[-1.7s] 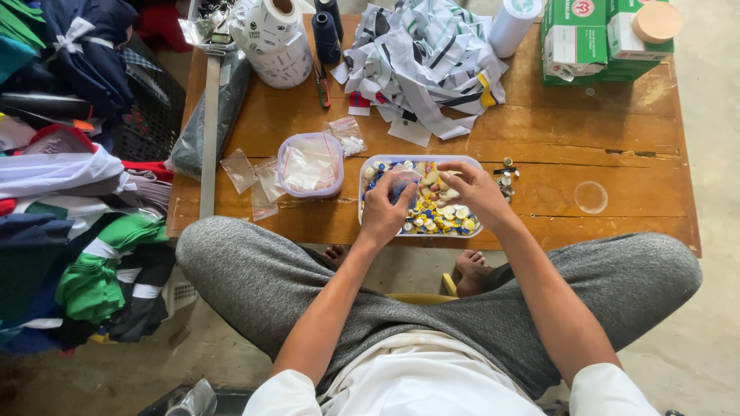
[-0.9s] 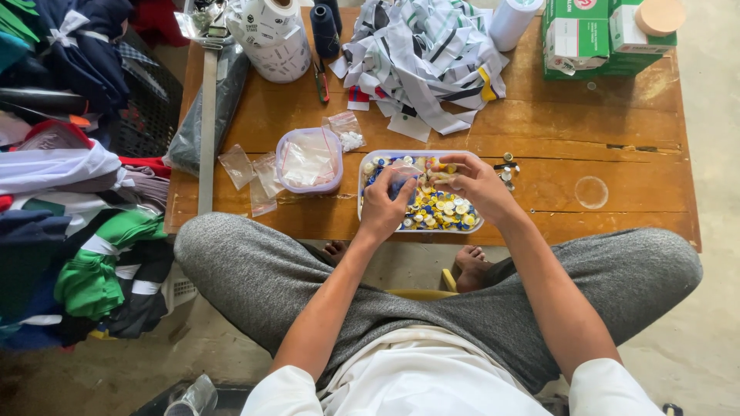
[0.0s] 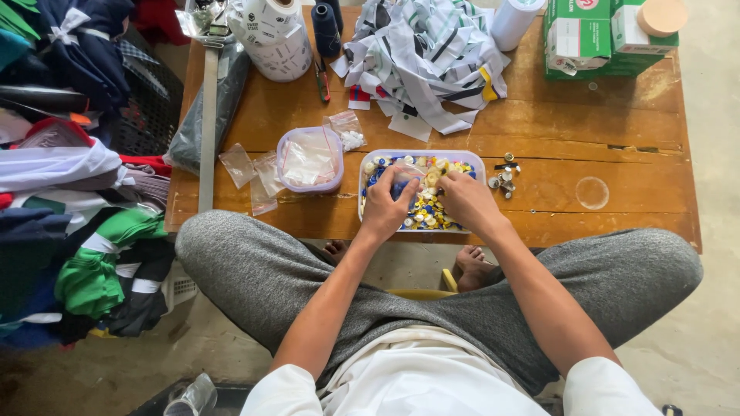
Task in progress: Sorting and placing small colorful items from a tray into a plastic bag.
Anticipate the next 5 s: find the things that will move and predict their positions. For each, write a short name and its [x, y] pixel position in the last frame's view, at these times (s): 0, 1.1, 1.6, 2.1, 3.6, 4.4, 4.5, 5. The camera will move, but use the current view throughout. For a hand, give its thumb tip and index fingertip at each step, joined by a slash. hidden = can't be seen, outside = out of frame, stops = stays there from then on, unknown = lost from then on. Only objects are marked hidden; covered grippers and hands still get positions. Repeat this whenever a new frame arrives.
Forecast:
small clear plastic bag of blue buttons: [405, 181] [421, 192] [423, 189] [415, 187] [414, 185] [416, 189] [416, 188] [420, 194]
left hand: [417, 180]/[413, 178] [434, 194]/[432, 182] [433, 192]/[433, 182] [430, 184]/[430, 179] [429, 185]/[427, 181] [431, 190]/[427, 180] [431, 191]/[425, 180] [436, 197]/[427, 191]
right hand: [440, 199]/[440, 188] [428, 181]/[432, 171] [437, 173]/[433, 169] [425, 218]/[436, 193] [444, 185]/[436, 171] [446, 172]/[444, 161] [446, 173]/[444, 161] [434, 187]/[430, 177]

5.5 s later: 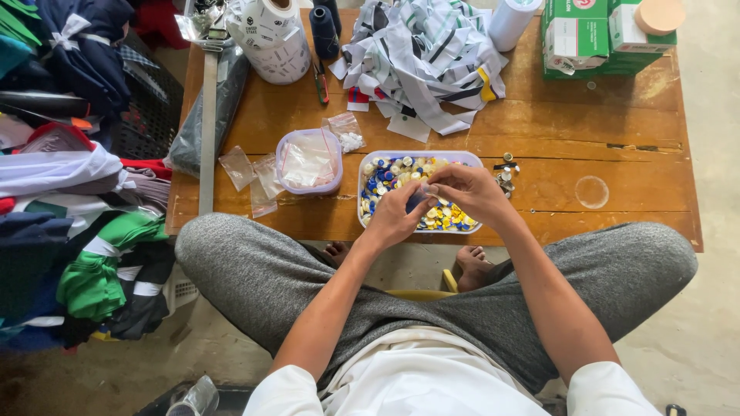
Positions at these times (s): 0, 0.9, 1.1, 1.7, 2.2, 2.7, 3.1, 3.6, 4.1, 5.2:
small clear plastic bag of blue buttons: [421, 195] [423, 193] [424, 189] [421, 183] [417, 184] [408, 181] [405, 181] [407, 187] [408, 190] [420, 196]
left hand: [437, 201]/[429, 195] [441, 209]/[431, 178] [436, 204]/[430, 179] [440, 204]/[428, 182] [431, 199]/[420, 178] [427, 188]/[413, 182] [424, 185]/[410, 181] [433, 191]/[411, 185] [435, 193]/[413, 181] [435, 201]/[424, 188]
right hand: [429, 191]/[426, 182] [439, 183]/[435, 177] [443, 179]/[438, 170] [450, 171]/[447, 160] [434, 209]/[435, 194] [444, 181]/[435, 173] [438, 197]/[436, 170] [438, 197]/[430, 173] [436, 199]/[430, 191] [441, 179]/[439, 173]

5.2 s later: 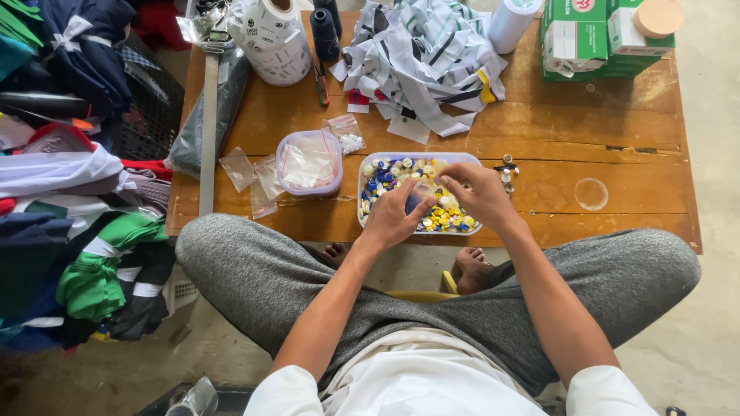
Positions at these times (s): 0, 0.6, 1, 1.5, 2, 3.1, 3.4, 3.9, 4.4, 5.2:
right hand: [441, 180]/[439, 174] [431, 209]/[437, 202] [447, 175]/[436, 171] [442, 191]/[438, 169] [440, 193]/[433, 183] [438, 187]/[433, 184] [439, 184]/[435, 180] [438, 189]/[430, 178] stops

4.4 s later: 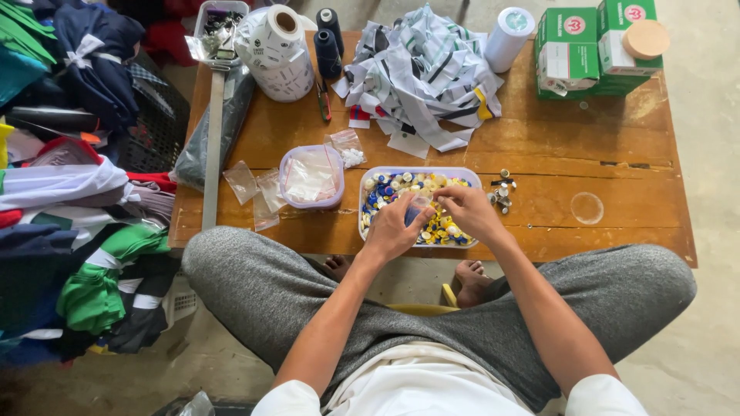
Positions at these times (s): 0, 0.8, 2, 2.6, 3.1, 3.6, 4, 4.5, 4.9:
small clear plastic bag of blue buttons: [416, 208] [423, 215] [409, 191] [407, 201] [409, 201] [422, 212] [416, 208] stops
left hand: [435, 210]/[421, 204] [442, 221]/[431, 203] [421, 205]/[408, 183] [429, 201]/[416, 191] [430, 202]/[420, 195] [440, 216]/[434, 203] [431, 208]/[432, 202] [431, 208]/[429, 200] [430, 203]/[427, 198]
right hand: [440, 200]/[432, 191] [437, 205]/[433, 194] [435, 215]/[431, 208] [455, 211]/[448, 194] [447, 206]/[442, 189] [432, 200]/[433, 193] [445, 187]/[441, 181] [433, 218]/[429, 206] [447, 197]/[439, 186]

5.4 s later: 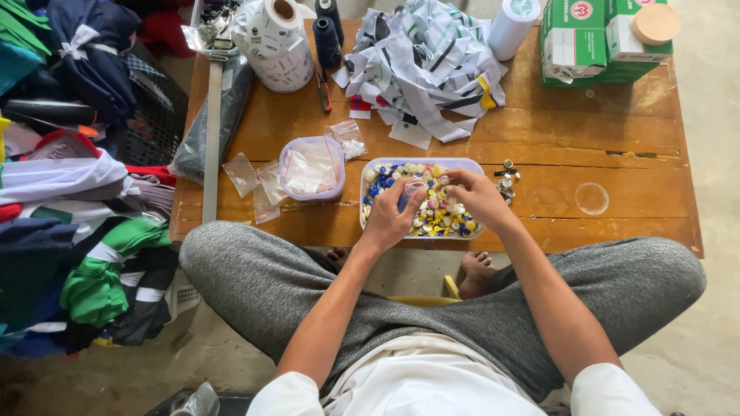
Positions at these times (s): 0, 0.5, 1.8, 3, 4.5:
right hand: [444, 191]/[440, 174] [432, 205]/[427, 198] [434, 193]/[425, 189] [446, 196]/[437, 183] [445, 194]/[439, 189]

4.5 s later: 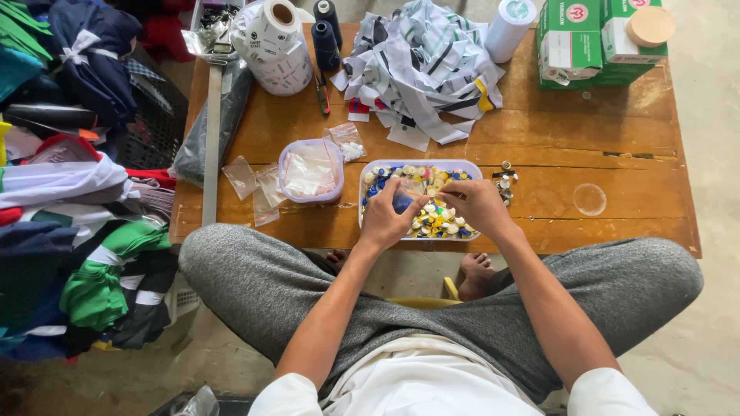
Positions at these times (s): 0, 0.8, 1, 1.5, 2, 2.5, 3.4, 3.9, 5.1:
left hand: [428, 198]/[412, 187] [439, 212]/[424, 198] [435, 205]/[422, 187] [425, 195]/[413, 185] [419, 188]/[406, 182] [431, 193]/[415, 186] [423, 196]/[408, 187] [431, 209]/[426, 196] [406, 188]/[401, 177]
right hand: [443, 196]/[437, 191] [440, 189]/[433, 181] [443, 188]/[438, 177] [429, 207]/[423, 200] [443, 186]/[432, 174] [440, 200]/[429, 177] [439, 194]/[432, 181] [425, 198]/[417, 190] [442, 178]/[435, 169]

